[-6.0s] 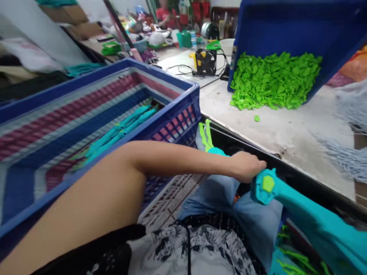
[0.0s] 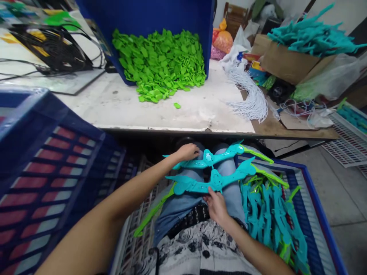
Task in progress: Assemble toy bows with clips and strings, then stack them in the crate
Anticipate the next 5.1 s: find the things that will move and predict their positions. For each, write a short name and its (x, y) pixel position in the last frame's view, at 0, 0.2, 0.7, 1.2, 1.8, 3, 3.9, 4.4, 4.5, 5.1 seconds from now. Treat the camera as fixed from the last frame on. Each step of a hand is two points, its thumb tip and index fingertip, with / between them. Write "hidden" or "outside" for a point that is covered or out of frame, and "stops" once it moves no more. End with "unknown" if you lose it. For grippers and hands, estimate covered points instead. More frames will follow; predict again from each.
teal toy bow: (208, 159) (201, 158) stops
green plastic clip: (177, 105) (177, 105) (177, 105) (205, 114) (216, 165) (204, 158) hidden hidden hidden hidden
handful of green clips: hidden hidden (161, 95) (188, 100) (184, 100) stops
green plastic clip: hidden hidden hidden hidden hidden (193, 107) (195, 107) (209, 156) (206, 159) (204, 160)
left hand: (199, 156)/(199, 158) (197, 138)/(198, 138) (162, 91)/(155, 86) (190, 100)/(184, 91) (204, 154)/(203, 150) (204, 154)/(204, 151) (198, 163)/(204, 153) (205, 155)/(207, 155) stops
right hand: (207, 184)/(210, 188) (207, 201)/(208, 205) (180, 112)/(180, 108) (205, 114)/(207, 115) (217, 165)/(217, 167) (198, 159)/(201, 156) (197, 108)/(196, 109) (209, 156)/(206, 155) (207, 158)/(203, 157) (204, 159)/(201, 160)

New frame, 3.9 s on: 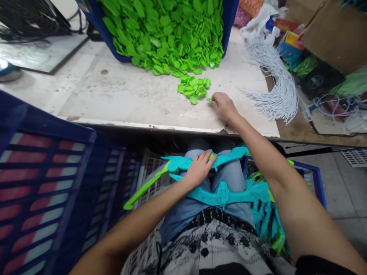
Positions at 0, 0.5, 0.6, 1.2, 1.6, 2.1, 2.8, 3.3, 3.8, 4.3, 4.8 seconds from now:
green plastic clip: (209, 99) (223, 166) (220, 168) (217, 168) (215, 167) (215, 168) (213, 154) stops
green plastic clip: hidden hidden hidden hidden hidden (194, 101) (193, 99) (225, 155) (226, 195) (225, 196) hidden
left hand: (209, 168)/(215, 156) (218, 162)/(218, 158) (218, 160)/(218, 159) (217, 159)/(217, 160) (216, 158)/(217, 159) (219, 164)/(212, 161) (211, 166)/(220, 158) (225, 194)/(218, 192) (229, 189)/(219, 190) (229, 192)/(220, 190) (220, 194)/(226, 184)
right hand: (211, 101)/(209, 101) (224, 165)/(219, 163) (220, 165)/(216, 164) (216, 166)/(213, 166) (214, 164)/(211, 164) (212, 170)/(215, 154) (193, 102)/(195, 103) (224, 157)/(225, 155) (224, 193)/(227, 190) (219, 157)/(216, 153) (210, 153)/(209, 150)

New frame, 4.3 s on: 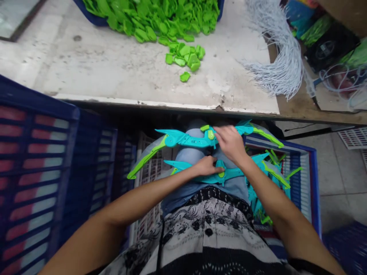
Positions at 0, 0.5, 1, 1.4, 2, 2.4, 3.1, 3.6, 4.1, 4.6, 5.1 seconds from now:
teal toy bow: (210, 137) (210, 137) (210, 137) (210, 137) (210, 137) (210, 137) (209, 137) (203, 142) (211, 142) stops
teal toy bow: (220, 171) (222, 172) (225, 170) (223, 170) (224, 172) (223, 172) (214, 167) (214, 167) (214, 167) (214, 167) (201, 168)
green plastic clip: (211, 134) (211, 134) (211, 134) (211, 134) (211, 134) (211, 134) (209, 134) (203, 139) (211, 140) stops
green plastic clip: (205, 128) (206, 130) (229, 178) (225, 174) (224, 179) (222, 178) (209, 169) (209, 169) (209, 169) (201, 168) (195, 166)
white string: hidden hidden hidden hidden hidden hidden hidden (300, 103) (306, 118) (298, 130) (284, 133)
left hand: (225, 170)/(217, 169) (217, 172)/(223, 163) (227, 169)/(223, 167) (227, 168)/(220, 171) (229, 176)/(219, 171) (227, 178)/(218, 174) (212, 155)/(213, 145) (202, 148)/(208, 139) (282, 144)/(275, 136) (295, 163)/(283, 168) (269, 187)/(269, 185)
right hand: (215, 136)/(212, 132) (205, 132)/(205, 129) (231, 179)/(229, 177) (225, 174)/(225, 176) (224, 179)/(233, 165) (222, 179)/(227, 165) (284, 81)/(288, 89) (294, 105)/(296, 106) (297, 120)/(297, 122) (294, 158)/(289, 159) (286, 188)/(282, 189)

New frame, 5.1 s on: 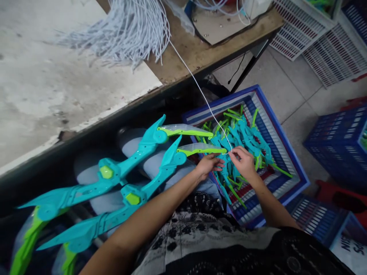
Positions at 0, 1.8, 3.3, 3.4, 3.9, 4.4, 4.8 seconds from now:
teal toy bow: (107, 174) (107, 174) (106, 172) (107, 172) (100, 179) (121, 160) (115, 161)
teal toy bow: (133, 199) (143, 198) stops
green plastic clip: (106, 172) (106, 172) (104, 171) (103, 171) (98, 175) hidden hidden
green plastic clip: (133, 199) (142, 198) stops
white string: (202, 95) (187, 180) stops
white string: hidden (166, 42) (194, 111) (163, 146) (95, 198) outside (45, 225)
right hand: (230, 152)/(229, 155) (175, 58)/(170, 57) (208, 136)/(210, 121) (208, 135)/(211, 118) (172, 135)/(166, 124) (102, 176)/(78, 177) (106, 172)/(90, 173)

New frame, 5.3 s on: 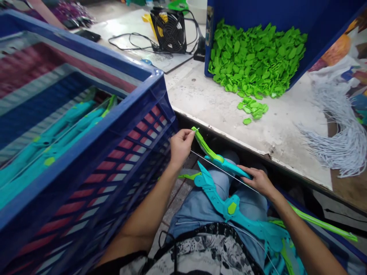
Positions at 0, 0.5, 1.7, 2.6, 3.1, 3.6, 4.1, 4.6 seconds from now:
teal toy bow: (250, 177) (249, 181) (241, 177) (249, 182) (247, 185) (249, 185) stops
white string: (244, 183) (241, 181) (243, 182) (267, 187) (264, 202) (254, 207) (204, 163) (224, 186)
left hand: (195, 132)/(194, 132) (195, 135)/(195, 133) (182, 127)/(185, 130) (187, 128)/(186, 130) (193, 133)/(193, 136) (193, 141)/(195, 142) (190, 149)/(194, 142) (182, 223)/(182, 219)
right hand: (243, 177)/(236, 166) (214, 140)/(209, 135) (189, 132)/(189, 134) (189, 129)/(184, 128) (194, 133)/(193, 137) (195, 140)/(192, 143) (202, 143)/(199, 144) (180, 182)/(176, 166)

